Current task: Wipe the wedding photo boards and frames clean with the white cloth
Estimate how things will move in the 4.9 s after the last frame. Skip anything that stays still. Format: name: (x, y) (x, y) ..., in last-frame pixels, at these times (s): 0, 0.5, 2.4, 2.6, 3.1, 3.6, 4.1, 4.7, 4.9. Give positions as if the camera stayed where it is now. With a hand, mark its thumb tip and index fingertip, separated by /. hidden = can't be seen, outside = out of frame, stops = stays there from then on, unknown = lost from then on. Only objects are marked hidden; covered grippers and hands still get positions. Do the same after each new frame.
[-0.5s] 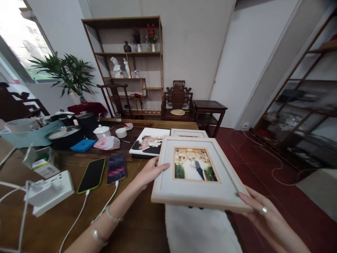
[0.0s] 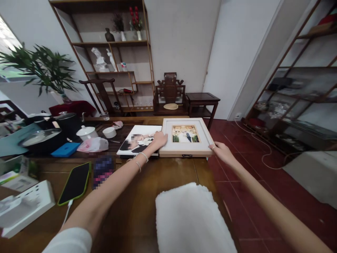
white cloth: (192, 221) (192, 221) (179, 236) (180, 236) (181, 236) (182, 236) (181, 235) (184, 236) (185, 237)

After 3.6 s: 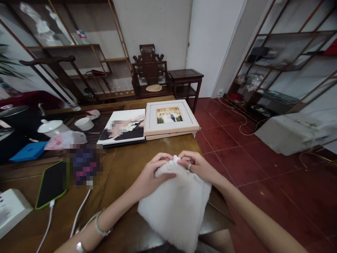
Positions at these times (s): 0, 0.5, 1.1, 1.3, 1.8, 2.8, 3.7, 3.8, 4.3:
white cloth: (175, 202) (175, 202) (177, 201) (179, 202) (185, 205) (184, 204) (187, 200) (185, 198) (197, 156)
left hand: (176, 175)/(177, 173) (176, 169)/(175, 170) (181, 166)/(177, 171) (185, 166)/(182, 170) (194, 172)/(184, 174) (181, 166)/(183, 158) (171, 237)/(193, 213) (164, 225)/(193, 209) (136, 143)/(135, 132)
right hand: (178, 162)/(178, 166) (188, 187)/(190, 181) (197, 191)/(195, 187) (204, 203)/(194, 183) (209, 195)/(207, 187) (214, 191)/(212, 179) (209, 177)/(204, 161) (204, 193)/(198, 168) (207, 167)/(194, 161)

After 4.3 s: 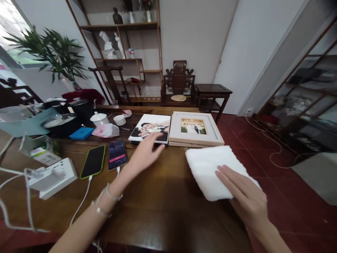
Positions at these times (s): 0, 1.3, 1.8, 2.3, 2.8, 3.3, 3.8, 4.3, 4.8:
white cloth: (219, 172) (211, 177) (238, 191) (230, 170) (207, 181) (212, 166) (204, 164) stops
white wedding couple photo board: (152, 128) (125, 166) (148, 203) (170, 187) (171, 186) (176, 184) stops
left hand: (163, 145)/(163, 135) (106, 163)/(101, 157) (133, 186)/(134, 174) (161, 175)/(162, 159) (161, 177)/(160, 160) (157, 187)/(160, 171) (158, 193)/(161, 175) (153, 191)/(156, 171) (156, 190)/(157, 169)
right hand: (232, 186)/(218, 175) (225, 192)/(219, 178) (246, 183)/(250, 171) (237, 191)/(235, 188) (210, 203)/(212, 214) (219, 188)/(210, 192) (207, 183)/(202, 188) (207, 184)/(202, 187) (205, 180)/(201, 181)

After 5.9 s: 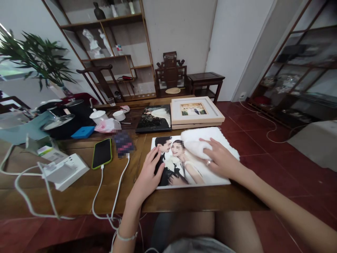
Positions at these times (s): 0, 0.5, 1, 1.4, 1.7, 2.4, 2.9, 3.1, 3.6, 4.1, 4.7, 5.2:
white cloth: (210, 145) (215, 185) (207, 140) (213, 174) (210, 167) (219, 187) (205, 143) (203, 151) (203, 161) (193, 170) (217, 158) (196, 187)
left hand: (164, 163)/(164, 149) (162, 170)/(163, 155) (162, 169)/(163, 154) (158, 167)/(163, 156) (160, 168)/(164, 155) (160, 168)/(163, 155) (160, 168)/(163, 155) (159, 168)/(163, 155) (160, 168)/(163, 155) (158, 167)/(162, 154) stops
right hand: (207, 159)/(200, 158) (225, 225)/(210, 223) (204, 147)/(199, 148) (215, 207)/(207, 207) (210, 194)/(201, 193) (216, 223)/(206, 219) (200, 154)/(193, 152) (193, 167)/(187, 162) (195, 182)/(185, 174) (181, 198)/(176, 193) (206, 172)/(200, 168) (190, 224)/(186, 225)

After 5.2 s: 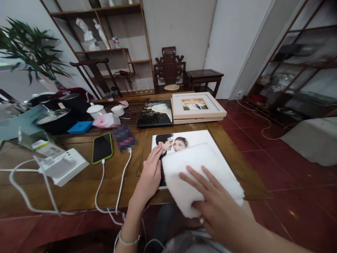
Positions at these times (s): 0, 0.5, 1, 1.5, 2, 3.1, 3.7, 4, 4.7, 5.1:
white cloth: (200, 179) (218, 161) (198, 176) (189, 140) (193, 137) (210, 133) (225, 163) (210, 135) (223, 161) (210, 137)
right hand: (196, 214)/(192, 215) (207, 180)/(199, 174) (195, 210)/(187, 208) (183, 150)/(178, 151) (194, 150)/(186, 151) (209, 143)/(202, 143) (228, 187)/(217, 184) (206, 145)/(200, 143) (227, 187)/(217, 187) (203, 148)/(198, 147)

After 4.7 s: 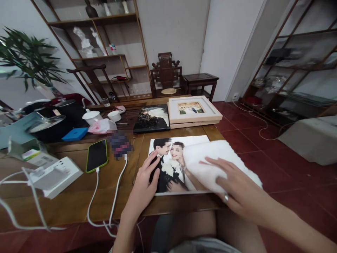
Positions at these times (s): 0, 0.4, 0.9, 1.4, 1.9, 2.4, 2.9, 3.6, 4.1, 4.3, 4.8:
white cloth: (220, 166) (206, 141) (220, 182) (210, 142) (229, 188) (206, 143) (224, 188) (209, 149) (211, 157) (203, 137) (225, 181)
right hand: (225, 193)/(215, 194) (200, 153)/(195, 152) (220, 212)/(214, 213) (202, 155)/(199, 153) (226, 223)/(223, 226) (199, 158)/(197, 157) (218, 224)/(214, 220) (201, 165)/(198, 164) (210, 176)/(205, 177) (194, 146)/(192, 148) (223, 209)/(219, 211)

